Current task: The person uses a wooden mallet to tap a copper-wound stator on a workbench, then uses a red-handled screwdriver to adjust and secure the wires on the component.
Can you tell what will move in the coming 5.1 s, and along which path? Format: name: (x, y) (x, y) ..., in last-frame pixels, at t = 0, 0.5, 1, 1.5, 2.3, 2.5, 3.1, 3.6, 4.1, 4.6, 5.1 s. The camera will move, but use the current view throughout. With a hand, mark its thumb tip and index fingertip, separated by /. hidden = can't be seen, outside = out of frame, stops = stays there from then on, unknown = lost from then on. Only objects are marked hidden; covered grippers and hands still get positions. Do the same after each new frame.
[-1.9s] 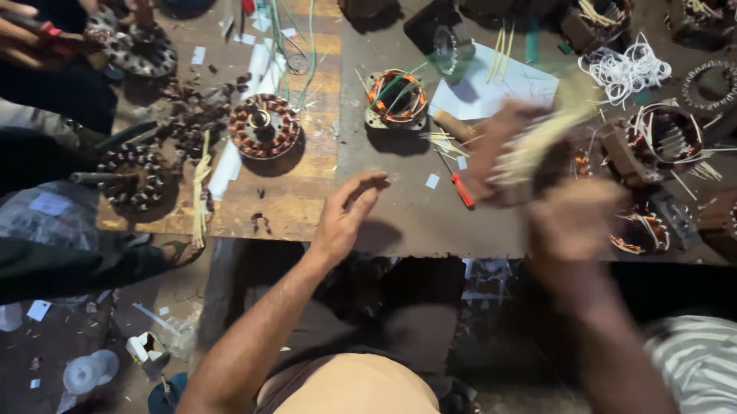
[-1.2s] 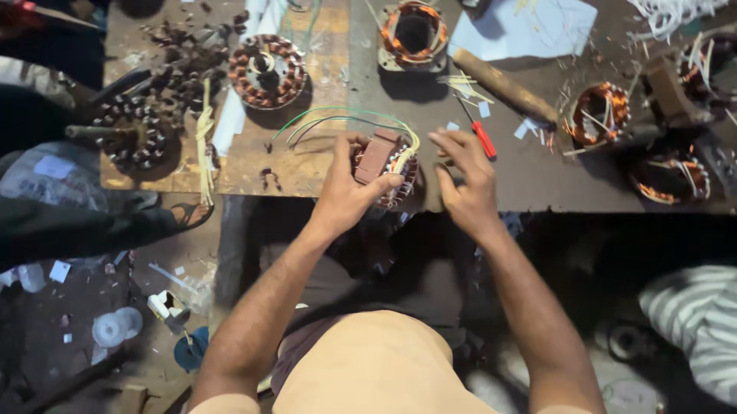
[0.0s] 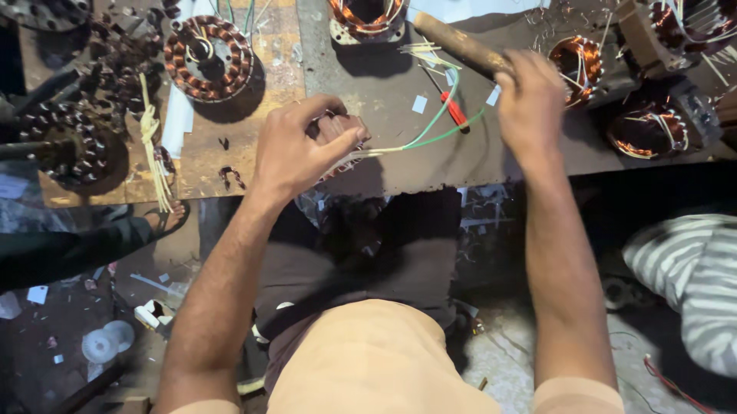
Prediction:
reddish-brown stator with lead wires: (335, 138) (335, 132) (343, 133) (340, 135) (320, 136) (322, 140) (337, 142) (335, 146) (321, 137) (337, 127) (343, 129)
wooden mallet stick: (463, 47) (565, 145) (509, 328) (421, 232) (399, 210) (374, 200) (461, 281) (346, 197) (399, 193) (514, 319) (368, 207)
left hand: (361, 130)/(342, 106) (346, 84)/(343, 86) (356, 89)/(347, 91) (353, 88)/(346, 85) (312, 127)/(320, 93) (306, 78)/(320, 88) (345, 62)/(332, 69) (352, 62)/(339, 59) (314, 110)/(323, 83) (337, 45)/(328, 54) (348, 51)/(339, 54)
right hand: (502, 79)/(509, 61) (517, 154)/(547, 134) (430, 256)/(433, 230) (425, 274)/(429, 244) (451, 255)/(448, 227) (431, 245)/(430, 231) (419, 273)/(422, 261) (408, 265)/(412, 244) (453, 249)/(456, 228) (412, 237)/(423, 222) (420, 258)/(417, 248)

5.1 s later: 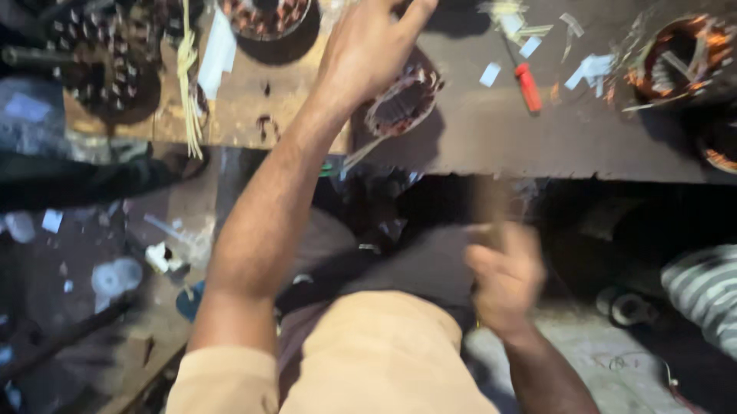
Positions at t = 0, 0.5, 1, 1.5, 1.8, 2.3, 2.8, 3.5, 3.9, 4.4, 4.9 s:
reddish-brown stator with lead wires: (402, 92) (411, 92) (412, 97) (423, 100) (427, 97) (424, 98) (428, 100) (430, 100) (447, 97) (451, 89) (450, 106)
wooden mallet stick: (493, 207) (451, 161) (528, 178) (712, 404) (684, 353) (441, 193) (510, 200) (429, 299) (369, 374) (466, 181) (669, 360)
left hand: outside outside/(417, 5) (456, 62)/(442, 18) (453, 20)/(437, 44) (463, 23)/(445, 33) (470, 20)/(442, 44) (468, 25)/(447, 45) (454, 72)/(453, 53) (520, 40)/(488, 35) (484, 7)/(471, 22) (473, 18)/(470, 29)
right hand: (473, 252)/(466, 238) (476, 231)/(495, 226) (508, 244)/(508, 228) (527, 250)/(534, 232) (519, 285)/(513, 263) (470, 257)/(476, 243) (491, 235)/(507, 220) (727, 285)/(731, 258) (435, 343)/(435, 306) (498, 236)/(512, 230) (510, 294)/(521, 259)

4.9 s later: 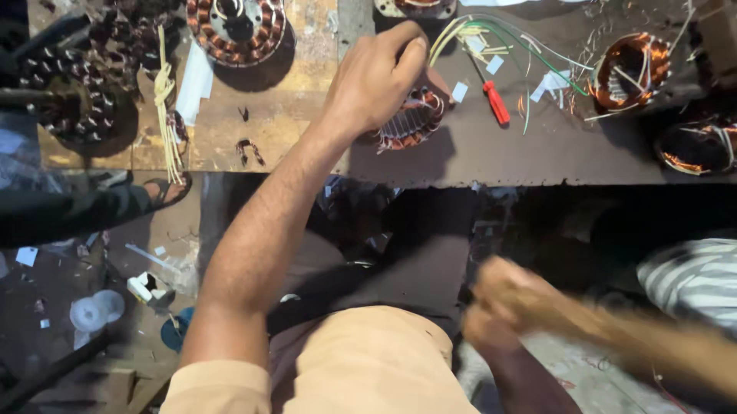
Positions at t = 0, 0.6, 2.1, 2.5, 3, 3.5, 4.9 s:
reddish-brown stator with lead wires: (410, 110) (395, 100) (384, 103) (377, 124) (388, 101) (394, 98) (386, 121)
wooden mallet stick: (628, 336) (513, 185) (459, 184) (482, 147) (677, 341) (413, 188) (641, 215)
left hand: (422, 27)/(422, 37) (417, 71)/(414, 39) (414, 23)/(396, 32) (319, 49)/(366, 60) (407, 17)/(390, 33) (414, 23)/(397, 29) (420, 58)/(394, 51)
right hand: (481, 287)/(490, 253) (484, 238)/(494, 225) (457, 234)/(471, 222) (463, 205)/(460, 202) (514, 263)/(524, 236) (453, 248)/(456, 219) (527, 257)/(533, 240)

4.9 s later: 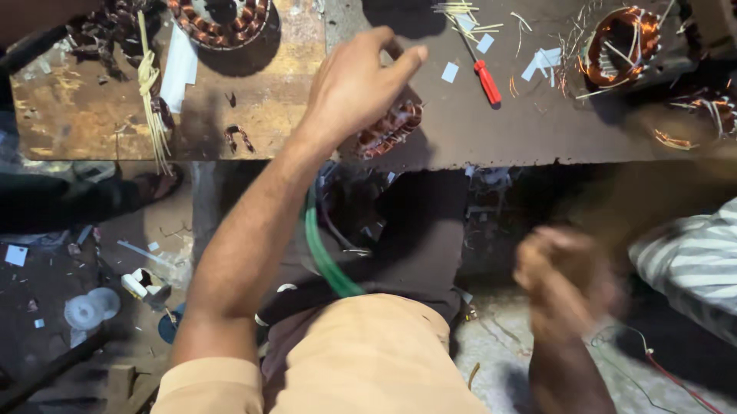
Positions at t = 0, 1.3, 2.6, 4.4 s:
reddish-brown stator with lead wires: (386, 118) (384, 106) (375, 123) outside
wooden mallet stick: (639, 207) (486, 173) outside (543, 20)
left hand: (418, 55)/(393, 50) (414, 38)/(391, 36) (362, 97)/(355, 73) (441, 101)/(434, 64)
right hand: (527, 251)/(532, 234) (469, 225)/(481, 216) (484, 11)/outside unknown

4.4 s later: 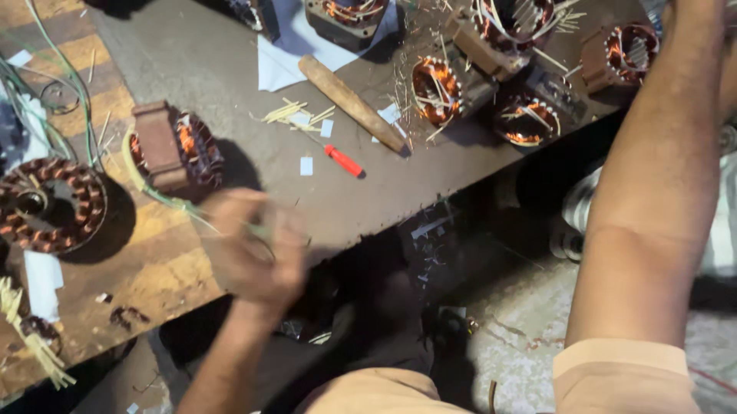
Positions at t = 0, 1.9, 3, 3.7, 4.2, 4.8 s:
reddish-brown stator with lead wires: (173, 149) (173, 149) (121, 199) (69, 295) stops
wooden mallet stick: (352, 103) (352, 103) (352, 103) (336, 96) (346, 70) (326, 263)
dark grey stator with lead wires: hidden hidden outside (227, 268) (211, 263) (212, 260)
left hand: (288, 219)/(258, 204) (313, 261)/(288, 244) outside/(159, 361) (229, 258)/(198, 225) (187, 232)/(192, 211) (167, 222)/(196, 196)

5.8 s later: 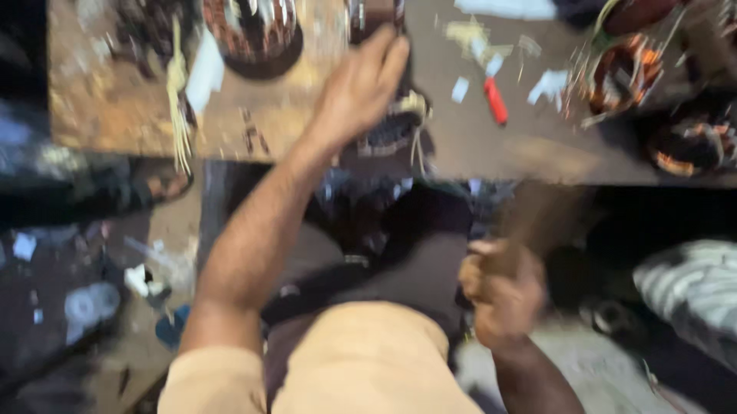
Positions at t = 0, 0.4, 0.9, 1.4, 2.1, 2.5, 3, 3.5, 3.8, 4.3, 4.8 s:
wooden mallet stick: (532, 219) (514, 249) (439, 180) (468, 196) (403, 192) (467, 211) (427, 189) (492, 198) (423, 192) (629, 325) (446, 208)
dark grey stator with lead wires: (389, 121) (384, 123) (387, 120) (387, 127) (390, 117) (389, 130) (393, 124) (405, 128) (400, 118) (404, 121) (404, 127)
left hand: (400, 38)/(394, 49) (397, 46)/(394, 53) (415, 48)/(406, 35) (395, 57)/(396, 67) (418, 44)/(398, 71) (419, 40)/(398, 66) (430, 49)/(405, 68) (423, 79)/(417, 77) (429, 44)/(414, 71) (438, 50)/(421, 68) (444, 75)/(431, 68)
right hand: (483, 277)/(472, 247) (453, 272)/(439, 243) (456, 229)/(449, 230) (484, 245)/(463, 234) (430, 255)/(443, 240) (450, 270)/(461, 247) (453, 238)/(473, 224) (478, 255)/(475, 249) (443, 239)/(452, 234) (483, 274)/(480, 261) (454, 249)/(461, 243)

